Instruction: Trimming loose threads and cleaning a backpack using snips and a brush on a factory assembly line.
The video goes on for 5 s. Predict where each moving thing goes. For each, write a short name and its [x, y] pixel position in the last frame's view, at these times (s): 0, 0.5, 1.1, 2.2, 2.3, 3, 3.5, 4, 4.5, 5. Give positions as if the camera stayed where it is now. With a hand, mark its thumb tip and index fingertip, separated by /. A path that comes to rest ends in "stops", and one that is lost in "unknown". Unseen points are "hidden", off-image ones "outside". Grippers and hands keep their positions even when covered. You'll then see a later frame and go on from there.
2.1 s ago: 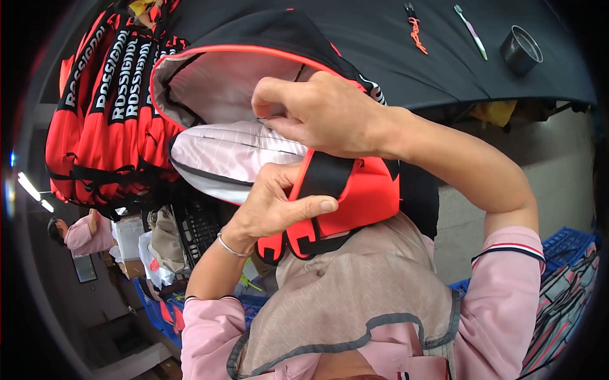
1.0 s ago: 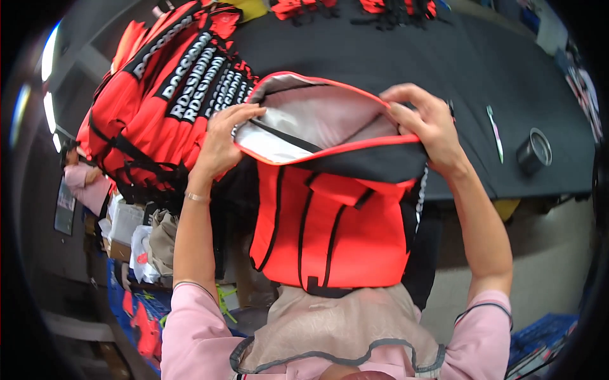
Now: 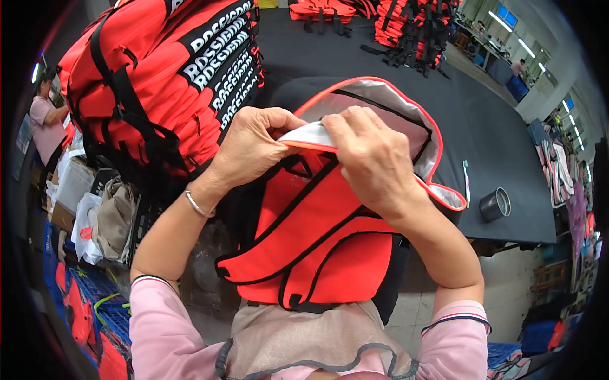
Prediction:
red and black backpack: [328, 204] [312, 230] [325, 223] [336, 195] [338, 195] [333, 195] [345, 195] [325, 207] [345, 198] [340, 204]
black thread snips with orange cord: [435, 154] [435, 154] [435, 154] [435, 154] [435, 154] [435, 154] [435, 154] [435, 154] [431, 148] [427, 142]
left hand: [312, 139]/[306, 128] [316, 203]/[297, 216] [324, 174]/[328, 203] [260, 112]/[258, 129] [253, 111]/[252, 131] [299, 109]/[300, 93] [309, 116]/[317, 104] [313, 99]/[296, 95] [350, 105]/[346, 93] [370, 170]/[374, 157]
right hand: [339, 141]/[339, 131] [321, 186]/[319, 216] [312, 136]/[327, 139] [412, 146]/[419, 117] [409, 144]/[415, 119] [392, 110]/[395, 103] [377, 127]/[369, 113] [368, 111]/[370, 111] [434, 144]/[439, 147] [427, 152]/[428, 149]

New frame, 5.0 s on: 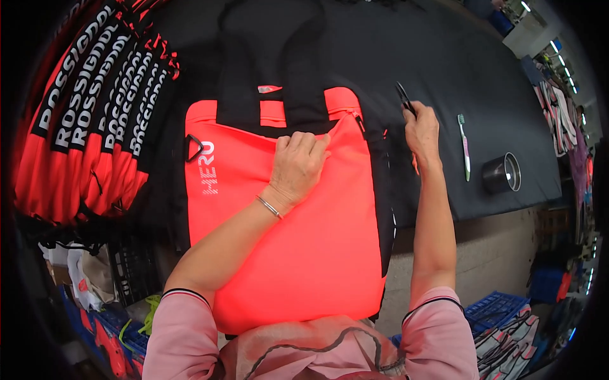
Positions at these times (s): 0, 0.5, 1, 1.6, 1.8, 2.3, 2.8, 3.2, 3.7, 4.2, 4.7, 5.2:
black thread snips with orange cord: [405, 99] [362, 93] [363, 96] [341, 104] [331, 107] [321, 122] [381, 46] [341, 105] [347, 126] [338, 129] [313, 118] [312, 123]
left hand: [326, 154]/[327, 136] [332, 120]/[322, 110] [322, 119]/[315, 119] [310, 127]/[304, 132] [308, 127]/[304, 132] [310, 126]/[304, 130] [388, 213]/[381, 199] [334, 142]/[329, 133] [305, 138]/[302, 130] [298, 130]/[294, 130] [293, 128]/[289, 128] [291, 125]/[287, 125]
right hand: [406, 112]/[409, 107] [350, 94]/[360, 112] [350, 100]/[360, 117] [349, 98]/[352, 92] [339, 109]/[341, 92] [330, 123]/[334, 112] [360, 52]/[373, 44] [333, 111]/[338, 103] [330, 123]/[337, 115] [326, 128]/[334, 112] [318, 122]/[325, 111] [316, 126]/[320, 116]

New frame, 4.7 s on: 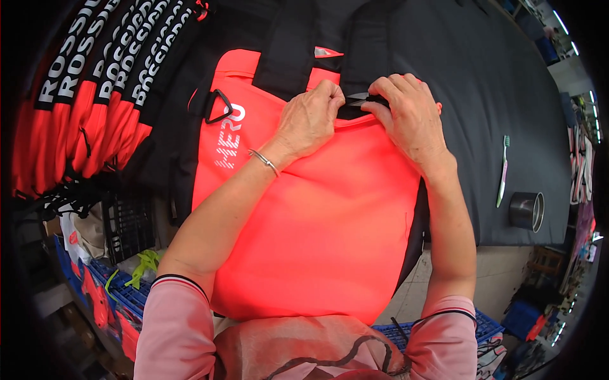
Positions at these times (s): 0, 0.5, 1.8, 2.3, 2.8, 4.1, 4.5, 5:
red and black backpack: [306, 192] [307, 191] [315, 184] [317, 185] [316, 183] [308, 195] stops
black thread snips with orange cord: [369, 97] [364, 102] [401, 84] [386, 88] [388, 84] [371, 62] [370, 73] [363, 74]
left hand: [336, 100]/[331, 99] [334, 96]/[330, 96] [368, 64]/[348, 82] [366, 63]/[349, 82] [362, 62]/[354, 79] [312, 149]/[292, 148] [282, 104]/[279, 91] [272, 96]/[268, 79]
right hand: [369, 101]/[381, 91] [364, 105]/[373, 95] [397, 88]/[412, 79] [386, 90]/[400, 88] [386, 88]/[399, 87] [360, 57]/[370, 55] [368, 76]/[369, 68] [365, 77]/[367, 69]

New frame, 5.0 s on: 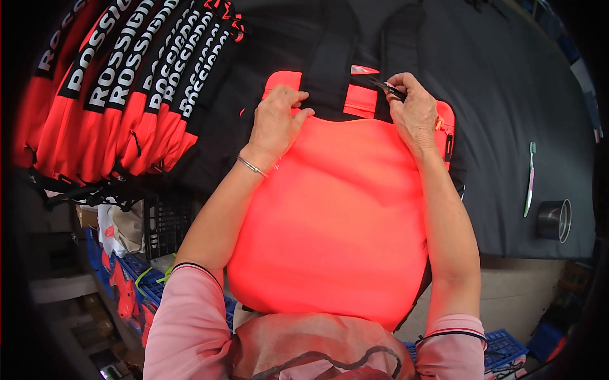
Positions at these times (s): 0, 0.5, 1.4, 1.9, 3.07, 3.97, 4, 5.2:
red and black backpack: [338, 204] [339, 200] [338, 193] [336, 195] [322, 195] [318, 203] [317, 204] [339, 198]
black thread snips with orange cord: [389, 89] [386, 93] [316, 100] [371, 76] [338, 119] [363, 127] [360, 125] [384, 33]
left hand: [308, 112]/[303, 96] [305, 109]/[302, 105] [301, 106]/[298, 103] [293, 133]/[292, 128] [262, 128]/[248, 105] [257, 159]/[247, 118] [256, 163]/[243, 120] unknown
right hand: [391, 92]/[392, 84] [390, 95]/[390, 86] [320, 104]/[326, 95] [354, 81]/[370, 70] [328, 119]/[332, 113] [337, 139]/[345, 131] [336, 134]/[344, 130] [377, 35]/[386, 34]

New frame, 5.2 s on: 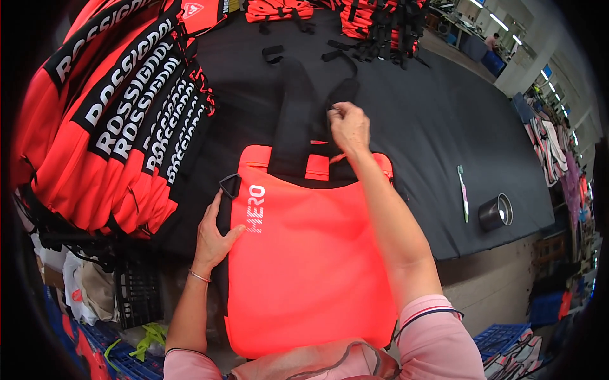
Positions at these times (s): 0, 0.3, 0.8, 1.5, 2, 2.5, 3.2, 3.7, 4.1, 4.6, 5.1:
red and black backpack: [309, 252] [311, 249] [309, 263] [314, 263] [320, 265] [319, 264] [315, 266] [312, 274] [312, 273] [316, 274] [317, 273]
black thread snips with orange cord: [334, 110] [372, 107] [364, 200] [368, 220] [367, 273] [364, 272] [380, 267] [406, 294] [340, 374] [362, 297] [373, 285]
right hand: [329, 112]/[336, 111] [358, 110]/[359, 110] [346, 189]/[346, 178] [346, 230]/[341, 238] [364, 277]/[370, 267] [362, 276]/[371, 269] [377, 270]/[381, 263] [385, 294]/[386, 291] [346, 370]/[319, 366] [340, 302]/[346, 285] [346, 291]/[354, 274]

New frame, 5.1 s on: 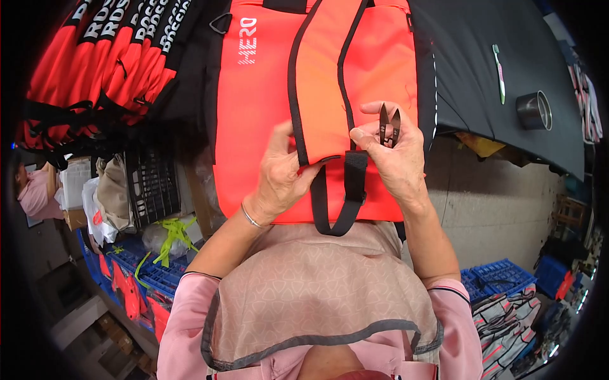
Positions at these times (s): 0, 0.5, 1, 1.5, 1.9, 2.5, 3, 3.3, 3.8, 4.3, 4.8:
black thread snips with orange cord: [389, 127] [400, 147] [385, 161] [374, 154] [374, 153] [376, 148] [381, 144] [379, 144] [363, 125] [391, 112] [366, 118]
left hand: [320, 161]/[330, 143] [313, 155]/[324, 152] [318, 149]/[314, 152] [320, 148]/[315, 150] [319, 147]/[313, 150] [325, 151]/[324, 142] [332, 152]/[331, 140] [330, 152]/[327, 141] [342, 150]/[336, 136] [343, 140]/[344, 122] [346, 139]/[345, 122]
right hand: [355, 131]/[365, 111] [384, 155]/[392, 130] [374, 169]/[391, 153] [369, 162]/[383, 146] [369, 161]/[382, 144] [369, 156]/[382, 142] [373, 152]/[387, 138] [370, 152]/[385, 139] [367, 127]/[369, 119] [392, 117]/[396, 113] [365, 125]/[381, 121]

